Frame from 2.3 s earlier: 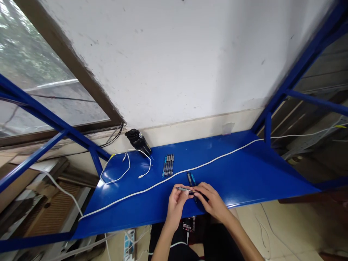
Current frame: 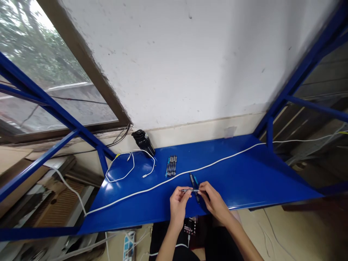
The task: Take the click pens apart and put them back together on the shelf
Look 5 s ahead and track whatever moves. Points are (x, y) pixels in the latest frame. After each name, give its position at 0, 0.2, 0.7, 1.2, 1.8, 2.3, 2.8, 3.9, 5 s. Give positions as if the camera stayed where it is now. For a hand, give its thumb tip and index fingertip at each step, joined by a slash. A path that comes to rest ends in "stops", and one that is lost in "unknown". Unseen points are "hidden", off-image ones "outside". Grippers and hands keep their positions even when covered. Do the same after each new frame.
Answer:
left hand: (190, 189)/(190, 189) (189, 189)/(189, 189) (191, 189)/(190, 189) (187, 188)/(187, 189) (180, 186)/(180, 185) (180, 186)/(181, 186) (190, 190)/(190, 190) stops
right hand: (201, 193)/(198, 193) (199, 195)/(196, 189) (200, 194)/(196, 191) (201, 193)/(193, 187) (206, 193)/(194, 185) (202, 191)/(196, 183) (201, 194)/(196, 190) (200, 195)/(195, 195) (199, 195)/(196, 192)

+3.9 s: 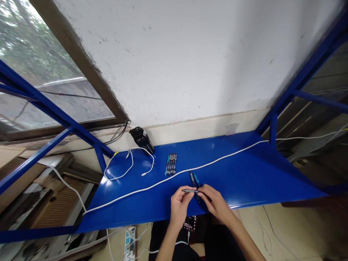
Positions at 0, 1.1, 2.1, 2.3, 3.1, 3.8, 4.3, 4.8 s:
grey click pen: (191, 191) (191, 190) (190, 190) (190, 190) (210, 181) (227, 187) (225, 186) (201, 166)
right hand: (200, 195)/(196, 194) (200, 194)/(196, 191) (200, 194)/(197, 199) (200, 194)/(197, 195) (222, 176)/(218, 178) (245, 178)/(242, 189) (242, 176)/(237, 187) (203, 170)/(199, 166)

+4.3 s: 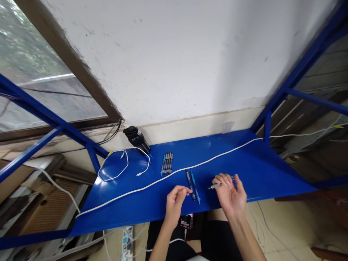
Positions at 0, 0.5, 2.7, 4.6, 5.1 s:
grey click pen: (221, 184) (197, 164) hidden (172, 162) (172, 162)
left hand: (185, 188)/(190, 192) (185, 188)/(190, 192) (181, 172)/(180, 160) (183, 183)/(182, 179) (180, 183)/(180, 182)
right hand: (236, 173)/(232, 184) (199, 169)/(195, 164) unknown

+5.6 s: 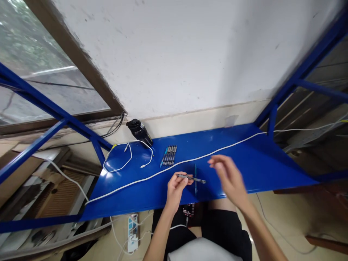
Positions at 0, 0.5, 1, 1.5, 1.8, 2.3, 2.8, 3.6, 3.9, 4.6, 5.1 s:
grey click pen with black tip: (192, 178) (190, 180) (191, 178) (191, 178) (190, 178) (191, 179) (191, 179) (191, 180) (189, 179) (184, 174) (184, 175)
left hand: (187, 178)/(185, 175) (189, 176)/(188, 181) (187, 177)/(186, 173) (188, 177)/(187, 178) (189, 177)/(187, 178) (191, 178)/(189, 181) (191, 179)/(190, 181) (191, 179)/(190, 181) (187, 177)/(185, 180) (176, 174)/(177, 174) (178, 173)/(179, 174)
right hand: (209, 170)/(206, 162) (201, 179)/(196, 182) (201, 178)/(197, 180) (198, 180)/(193, 177) (199, 180)/(197, 180) (199, 181)/(195, 182) (198, 182)/(196, 183) (198, 182)/(195, 184) (198, 183)/(196, 183) (205, 181)/(193, 173) (205, 181)/(193, 172)

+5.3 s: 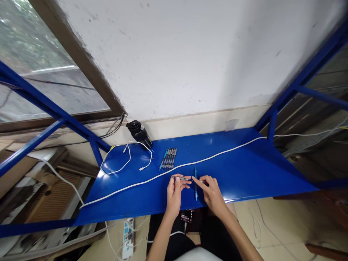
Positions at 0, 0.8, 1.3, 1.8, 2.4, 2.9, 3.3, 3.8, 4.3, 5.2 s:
grey click pen with black tip: (184, 179) (187, 181) (191, 185) (190, 185) (188, 158) (188, 152) (186, 154) (186, 153) stops
left hand: (178, 177)/(182, 177) (180, 177)/(185, 179) (195, 186)/(195, 185) (193, 185)/(194, 185) (191, 159)/(191, 157) (191, 154)/(190, 151) (189, 154)/(190, 152) (188, 154)/(188, 151) (188, 153)/(188, 151) (185, 153)/(187, 150)
right hand: (205, 186)/(193, 176) (200, 185)/(195, 179) (200, 187)/(196, 186) (200, 187)/(196, 187) (195, 159)/(192, 163) (193, 153)/(193, 159) (192, 154)/(190, 160) (191, 155)/(190, 156) (191, 155)/(191, 158) (188, 158)/(188, 157)

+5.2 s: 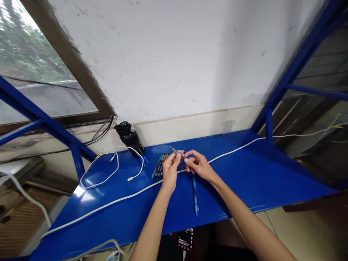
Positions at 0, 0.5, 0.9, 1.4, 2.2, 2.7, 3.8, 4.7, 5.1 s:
light blue click pen: (195, 195) (195, 195) (195, 195) (195, 195) (195, 195) (198, 197) (180, 148) (177, 151) (176, 153)
left hand: (181, 154)/(183, 152) (181, 154)/(183, 153) (182, 155)/(184, 155) (177, 153)/(176, 149) (174, 152)/(176, 150) (183, 157)/(185, 158) (180, 147)/(183, 144) (180, 150)/(179, 148) (179, 150)/(175, 155)
right hand: (185, 160)/(184, 160) (179, 174)/(174, 172) (180, 174)/(175, 173) (181, 170)/(177, 165) (179, 168)/(175, 165) (194, 193)/(201, 196) (183, 154)/(180, 156) (182, 155)/(182, 160) (180, 157)/(181, 157)

